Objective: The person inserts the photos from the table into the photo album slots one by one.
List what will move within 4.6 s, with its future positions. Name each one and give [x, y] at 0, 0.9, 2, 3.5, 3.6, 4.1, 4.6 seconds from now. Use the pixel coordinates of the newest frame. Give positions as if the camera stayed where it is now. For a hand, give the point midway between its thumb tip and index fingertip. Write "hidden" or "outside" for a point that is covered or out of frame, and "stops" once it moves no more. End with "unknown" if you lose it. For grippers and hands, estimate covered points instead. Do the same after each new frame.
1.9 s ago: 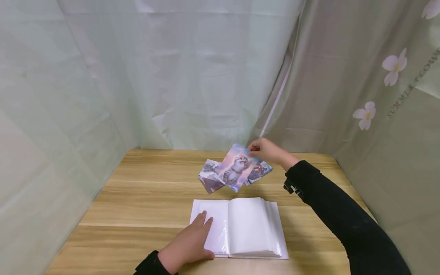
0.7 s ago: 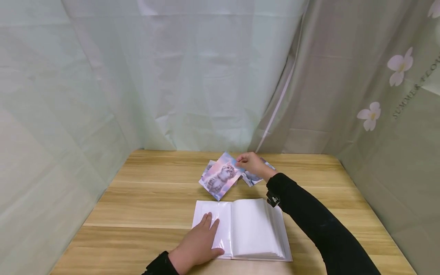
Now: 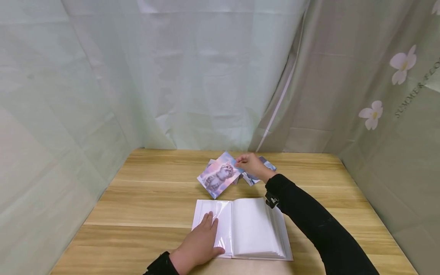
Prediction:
pastel kitten photo: [220, 175] [218, 180] [223, 187] [218, 204] [218, 205] [217, 214] [217, 217]
right hand: [227, 165] [225, 169] [226, 171] [213, 185] [213, 187] [212, 193] [212, 197]

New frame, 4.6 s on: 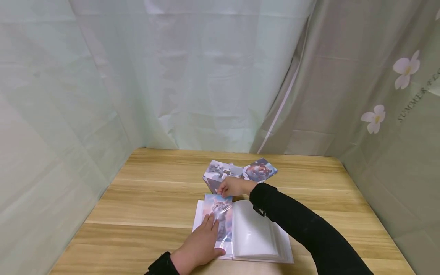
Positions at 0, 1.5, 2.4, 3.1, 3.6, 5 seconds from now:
pastel kitten photo: [218, 218] [217, 223] stops
right hand: [213, 198] [212, 201] [211, 204] [214, 197] [231, 180] [262, 171]

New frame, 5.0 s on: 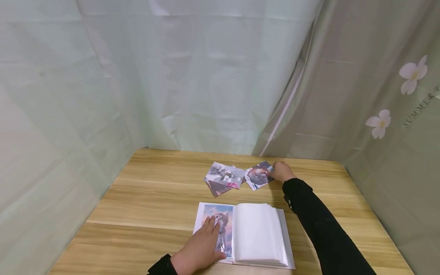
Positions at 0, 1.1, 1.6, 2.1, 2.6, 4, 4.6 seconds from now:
orange animal in snow photo: [261, 175] [266, 173] [272, 167] [258, 167] [252, 173] [259, 186] [256, 188]
right hand: [264, 174] [274, 167] [281, 161] [269, 159] [260, 164] [262, 173] [258, 173]

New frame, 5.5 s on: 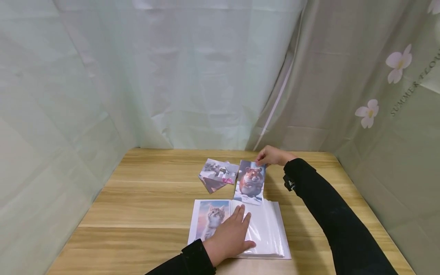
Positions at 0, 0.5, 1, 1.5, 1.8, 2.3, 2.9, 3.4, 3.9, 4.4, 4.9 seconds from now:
orange animal in snow photo: [250, 182] [249, 187] [248, 193] [248, 200] [249, 203] [248, 208] [248, 215] [248, 217] [249, 218] [249, 222] [250, 223]
right hand: [248, 165] [244, 170] [243, 175] [241, 181] [241, 184] [241, 190] [241, 196] [237, 194] [237, 196] [237, 199] [238, 201]

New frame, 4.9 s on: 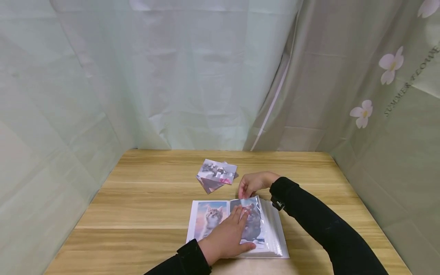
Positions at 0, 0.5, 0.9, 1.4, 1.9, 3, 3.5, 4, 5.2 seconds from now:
orange animal in snow photo: [247, 222] [247, 224] [247, 224] [247, 224] [247, 223] [234, 208] hidden hidden hidden
right hand: [236, 201] [236, 202] [237, 201] [240, 197] [240, 194] [244, 186] [243, 186] [244, 188] [237, 181]

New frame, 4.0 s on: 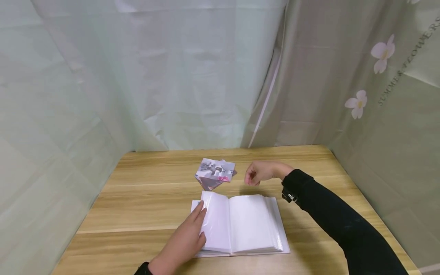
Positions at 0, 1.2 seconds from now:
left hand: [196, 222] [195, 234]
right hand: [242, 185] [235, 179]

